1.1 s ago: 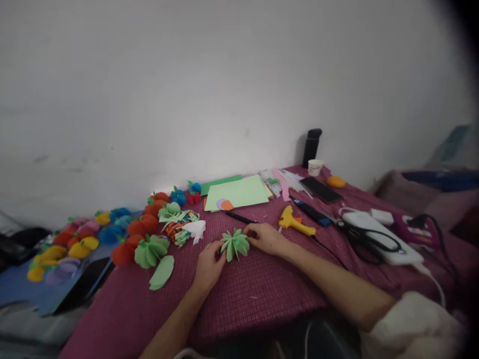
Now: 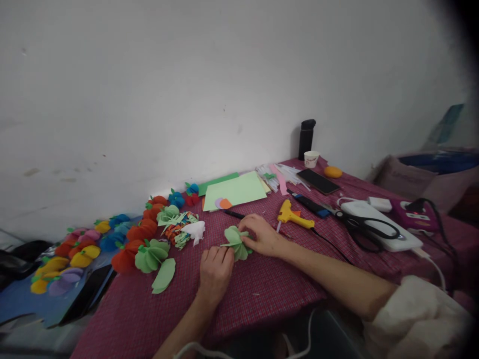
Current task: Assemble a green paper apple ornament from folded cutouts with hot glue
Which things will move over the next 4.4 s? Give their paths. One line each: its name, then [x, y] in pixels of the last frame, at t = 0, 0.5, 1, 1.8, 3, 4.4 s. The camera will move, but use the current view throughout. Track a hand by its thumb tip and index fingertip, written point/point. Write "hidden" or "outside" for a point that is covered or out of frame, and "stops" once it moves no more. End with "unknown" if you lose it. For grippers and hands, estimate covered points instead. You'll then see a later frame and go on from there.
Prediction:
left hand: [232, 255]/[233, 253] [230, 254]/[231, 255] [231, 255]/[234, 251] [224, 248]/[226, 251] [227, 253]/[230, 256] [224, 251]/[226, 253]
right hand: [244, 239]/[239, 234] [242, 243]/[238, 244] [241, 246]/[237, 244] [245, 243]/[236, 227] [248, 234]/[239, 237] [241, 244]/[236, 242]

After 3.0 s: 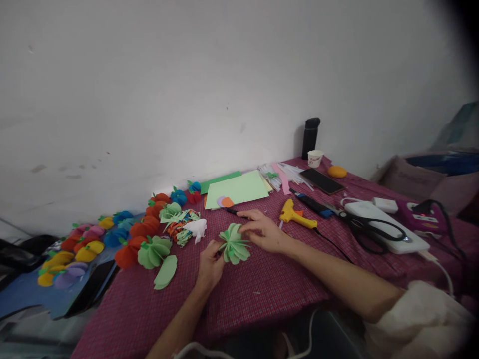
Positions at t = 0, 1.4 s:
right hand: [250, 233]/[240, 235] [242, 243]/[238, 241]

